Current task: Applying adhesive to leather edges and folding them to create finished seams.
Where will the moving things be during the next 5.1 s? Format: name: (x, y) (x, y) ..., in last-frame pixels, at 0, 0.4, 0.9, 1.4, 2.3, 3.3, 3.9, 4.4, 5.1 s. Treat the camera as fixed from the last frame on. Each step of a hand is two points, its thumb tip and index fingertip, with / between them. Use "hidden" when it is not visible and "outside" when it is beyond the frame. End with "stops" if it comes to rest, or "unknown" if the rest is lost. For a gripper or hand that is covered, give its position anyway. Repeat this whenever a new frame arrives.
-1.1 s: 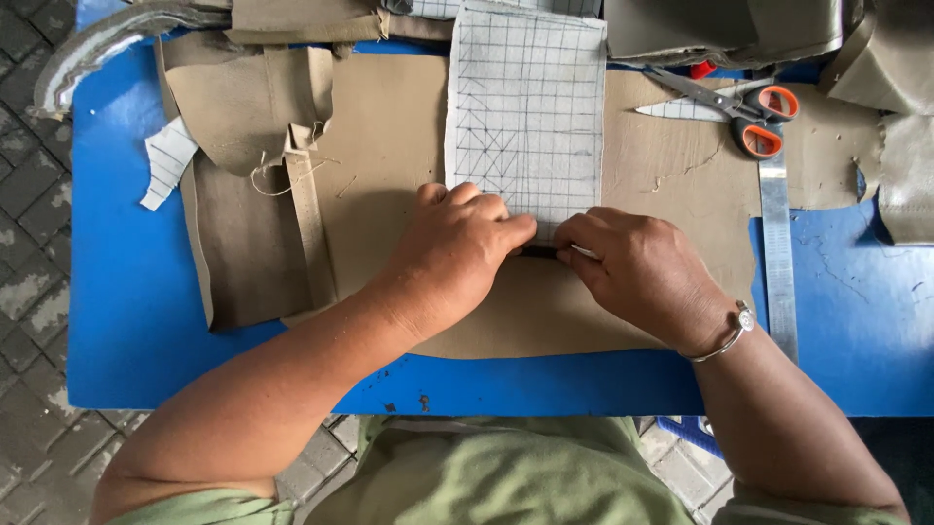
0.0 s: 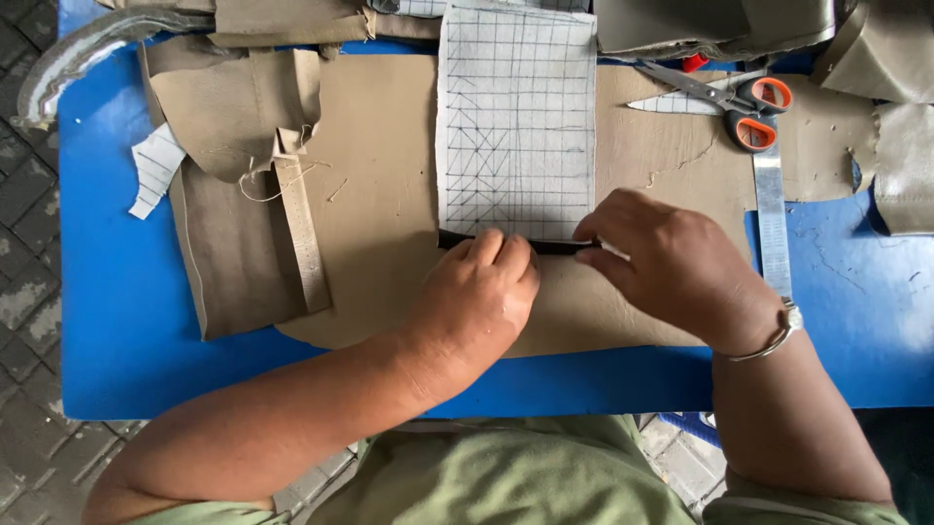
small white and red glue tube: (611, 249) (604, 251) (559, 259) (561, 256) (564, 248) (575, 239) (623, 240) (612, 248) (601, 242)
left hand: (519, 279)/(516, 280) (526, 292)/(528, 260) (500, 250)/(503, 254) (469, 241)/(474, 252) (471, 248)/(467, 237) (507, 263)/(509, 257) (559, 314)/(553, 237) (556, 317)/(553, 237) (562, 323)/(558, 242)
right hand: (585, 248)/(589, 237) (576, 248)/(580, 243) (545, 262)/(553, 249) (542, 255)/(547, 249) (547, 257)/(549, 244) (550, 244)/(554, 234) (591, 240)/(596, 235) (579, 247)/(583, 242) (582, 243)/(588, 234)

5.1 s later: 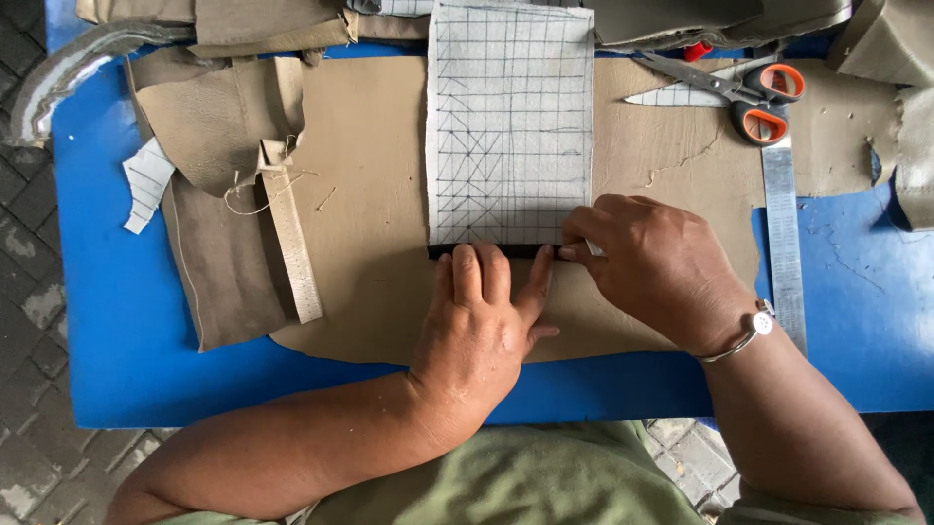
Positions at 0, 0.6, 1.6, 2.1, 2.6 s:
small white and red glue tube: (594, 248) (605, 256) (550, 247) (516, 241) hidden
left hand: (555, 331)/(548, 250) (560, 336)/(552, 257) (565, 331)/(555, 249) (568, 340)/(559, 242) (575, 337)/(532, 270)
right hand: (575, 249)/(580, 240) (586, 267)/(588, 246) (615, 172)/(610, 214) (537, 201)/(537, 202) (429, 235)/(418, 199)

